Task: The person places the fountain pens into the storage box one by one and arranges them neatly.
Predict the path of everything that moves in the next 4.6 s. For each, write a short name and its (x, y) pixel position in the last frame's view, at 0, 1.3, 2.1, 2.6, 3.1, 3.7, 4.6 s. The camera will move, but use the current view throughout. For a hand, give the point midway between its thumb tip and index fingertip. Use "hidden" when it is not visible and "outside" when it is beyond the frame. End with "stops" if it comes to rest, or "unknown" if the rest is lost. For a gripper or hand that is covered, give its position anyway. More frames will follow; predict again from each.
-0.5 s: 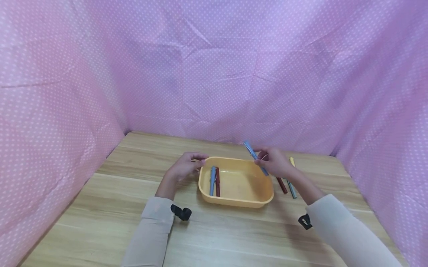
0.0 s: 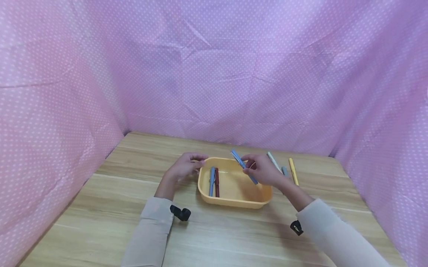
blue fountain pen: (244, 167) (226, 183) (223, 185) stops
right hand: (241, 167) (224, 185) (222, 188) (222, 187) (221, 185) (226, 179) (249, 167)

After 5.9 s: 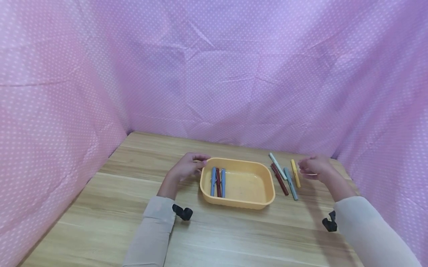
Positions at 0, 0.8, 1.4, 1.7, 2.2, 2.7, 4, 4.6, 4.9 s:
yellow fountain pen: (296, 173) (295, 172) (296, 172) (297, 173) (303, 174) (306, 173) (298, 169) (284, 170) (277, 171)
right hand: (299, 166) (297, 173) (296, 174) (298, 173) (304, 173) (307, 172) (298, 167) (284, 168) (277, 169)

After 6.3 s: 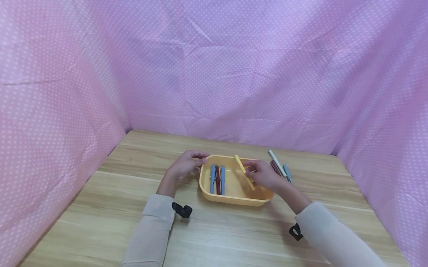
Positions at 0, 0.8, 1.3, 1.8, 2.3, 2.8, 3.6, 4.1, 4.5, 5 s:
yellow fountain pen: (245, 172) (233, 179) (227, 177) stops
right hand: (242, 171) (231, 177) (224, 176) (224, 177) (224, 178) (229, 178) (256, 162) (278, 159) (289, 171) (289, 178)

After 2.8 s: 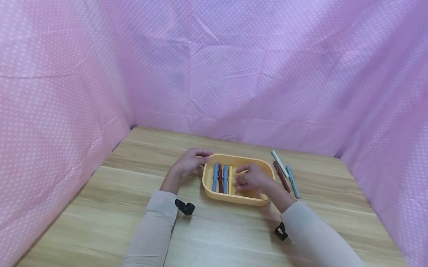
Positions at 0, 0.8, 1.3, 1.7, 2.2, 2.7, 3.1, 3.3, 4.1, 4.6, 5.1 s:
gray-green fountain pen: (293, 182) (293, 182) (293, 182) (293, 182) (293, 182) (289, 181) (290, 182) (291, 182) (295, 182) (294, 178) (290, 173)
right hand: (234, 178) (261, 163) (283, 159) (294, 171) (294, 178) (292, 181) (292, 182) (292, 181) (298, 180) (298, 177) (294, 174)

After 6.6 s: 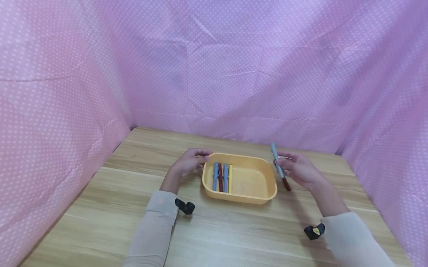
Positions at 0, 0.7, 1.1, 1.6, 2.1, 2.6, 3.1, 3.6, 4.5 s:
gray-green fountain pen: (278, 161) (257, 166) (248, 174) (239, 174) (236, 175) (234, 176) stops
right hand: (277, 158) (256, 166) (248, 172) (239, 174) (235, 175) (233, 176) (234, 178) (235, 181) (250, 163)

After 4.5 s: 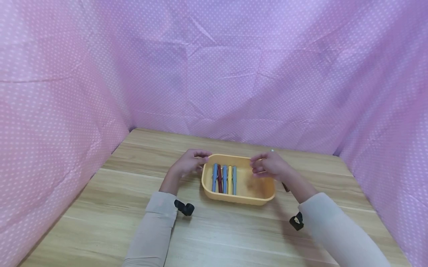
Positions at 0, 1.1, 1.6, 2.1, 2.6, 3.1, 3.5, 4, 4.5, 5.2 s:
pale mint fountain pen: (273, 151) (273, 151) (273, 151) (273, 151) (279, 163) (277, 162) (277, 161) (279, 160) (282, 150) (281, 148)
right hand: (251, 165) (278, 146) (282, 151) (284, 161) (283, 164) (281, 165) (281, 166) (284, 164) (287, 155) (287, 157)

